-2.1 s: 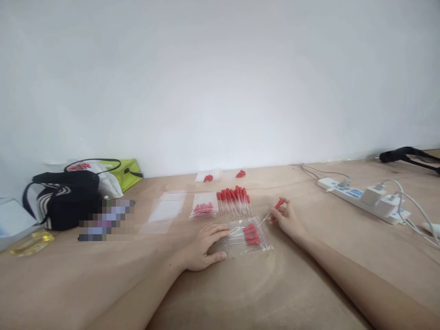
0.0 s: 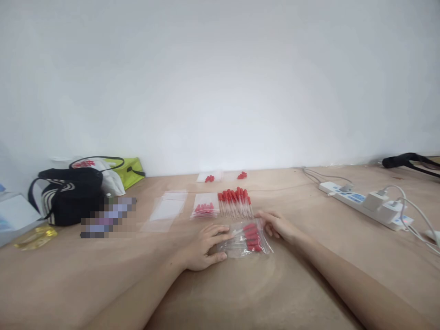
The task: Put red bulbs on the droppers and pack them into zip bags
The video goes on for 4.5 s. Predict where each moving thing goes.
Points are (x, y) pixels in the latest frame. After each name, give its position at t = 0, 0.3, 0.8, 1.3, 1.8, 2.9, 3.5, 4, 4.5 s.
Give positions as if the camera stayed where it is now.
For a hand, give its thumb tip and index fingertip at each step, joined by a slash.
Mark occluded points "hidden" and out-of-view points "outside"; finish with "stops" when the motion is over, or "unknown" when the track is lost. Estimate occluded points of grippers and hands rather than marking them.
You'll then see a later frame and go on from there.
clear zip bag: (245, 239) (246, 245) (270, 209) (273, 207) (274, 205) (279, 206) stops
clear zip bag: hidden hidden (168, 207) (165, 210) (211, 207) (238, 236) stops
dropper with red bulb: hidden hidden hidden hidden hidden (260, 202) (267, 213) (257, 224) (248, 233)
left hand: (227, 257)/(236, 238) (226, 259)/(236, 237) (196, 213)/(195, 207) (169, 216)/(167, 220) (203, 221)/(211, 214) (230, 260)/(236, 239) (224, 248)/(230, 232) stops
right hand: (256, 217)/(255, 222) (254, 228)/(258, 231) (280, 200)/(283, 206) unknown

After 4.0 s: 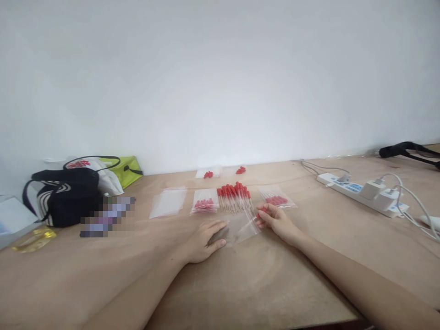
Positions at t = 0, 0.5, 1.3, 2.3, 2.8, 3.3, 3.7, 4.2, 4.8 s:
dropper with red bulb: (256, 217) (247, 226) (243, 227) (241, 230) (243, 232) stops
dropper with red bulb: hidden hidden hidden hidden hidden (256, 196) (274, 206) (265, 212) (249, 223)
left hand: (224, 242)/(229, 224) (224, 243)/(230, 226) (225, 244)/(231, 228) (224, 243)/(231, 234) (221, 239)/(233, 235) (223, 241)/(233, 234) (223, 242)/(234, 235) (224, 242)/(234, 235) (223, 242)/(232, 227)
right hand: (258, 211)/(260, 210) (255, 223)/(260, 221) (254, 221)/(255, 222) (252, 217)/(258, 223) (251, 200)/(253, 197) (250, 199)/(251, 197) (272, 202)/(279, 190) (263, 206)/(268, 200) (251, 221)/(257, 222)

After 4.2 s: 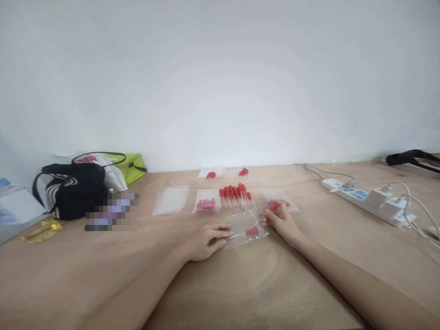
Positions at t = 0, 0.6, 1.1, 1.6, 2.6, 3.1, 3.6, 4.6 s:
dropper with red bulb: (267, 214) (251, 224) (244, 229) (244, 229) (243, 229) hidden hidden hidden
dropper with red bulb: hidden hidden (250, 200) (252, 200) (262, 213) (245, 224) (242, 226) hidden
dropper with red bulb: hidden hidden hidden hidden (260, 200) (260, 200) (258, 197) (259, 217)
left hand: (225, 242)/(235, 236) (224, 243)/(234, 227) (225, 243)/(235, 233) (224, 243)/(235, 233) (225, 244)/(235, 231) (225, 243)/(233, 226) (226, 245)/(234, 233) (228, 249)/(237, 231)
right hand: (265, 209)/(270, 202) (253, 223)/(258, 224) (257, 203)/(257, 203) (253, 205)/(252, 204) (263, 209)/(267, 208) (253, 218)/(253, 218) (257, 199)/(260, 194) (261, 211)/(265, 211)

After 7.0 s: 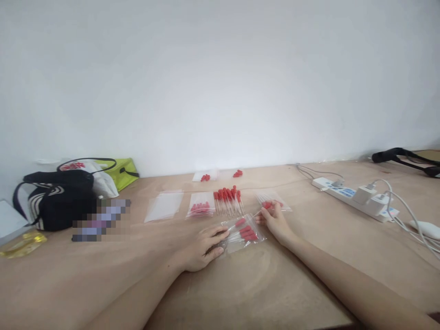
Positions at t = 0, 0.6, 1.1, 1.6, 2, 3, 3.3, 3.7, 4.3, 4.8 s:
clear zip bag: (239, 234) (241, 234) (240, 234) (240, 234) (242, 235) (261, 209) (264, 204) stops
clear zip bag: hidden hidden hidden hidden hidden hidden (163, 204) (165, 205) (221, 211) (237, 243)
dropper with red bulb: (261, 212) (245, 225) (238, 228) hidden hidden hidden hidden hidden hidden hidden
dropper with red bulb: hidden hidden hidden hidden hidden hidden hidden (240, 199) (245, 191) (272, 218)
right hand: (260, 207)/(266, 204) (247, 224)/(254, 222) (248, 224)/(250, 224) (247, 220)/(246, 228) (248, 218)/(251, 222) unknown

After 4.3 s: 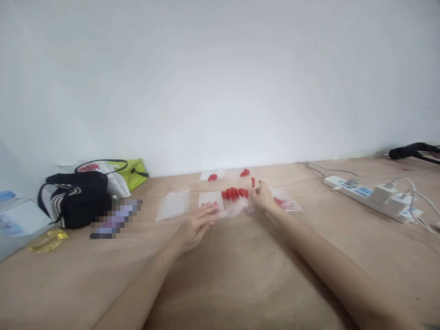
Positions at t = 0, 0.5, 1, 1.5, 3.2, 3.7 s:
clear zip bag: (230, 210) (247, 242) (250, 237) stops
dropper with red bulb: (253, 190) (282, 217) (277, 218) (262, 229) (248, 235) (248, 235)
left hand: (210, 221)/(219, 214) (234, 258)/(238, 233) (237, 256)/(237, 231) (238, 255)/(237, 231) (232, 250)/(238, 236) (232, 249)/(239, 235)
right hand: (253, 192)/(258, 182) (280, 214)/(287, 202) (277, 214)/(283, 210) (270, 233)/(273, 227) unknown

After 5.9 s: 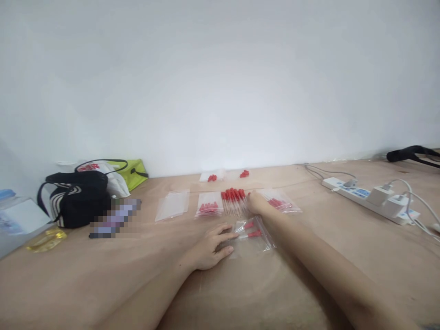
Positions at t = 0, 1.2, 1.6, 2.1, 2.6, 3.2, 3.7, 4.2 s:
dropper with red bulb: hidden (258, 224) (253, 230) (247, 232) stops
dropper with red bulb: hidden hidden hidden hidden (247, 198) (273, 197) (285, 208) (277, 217)

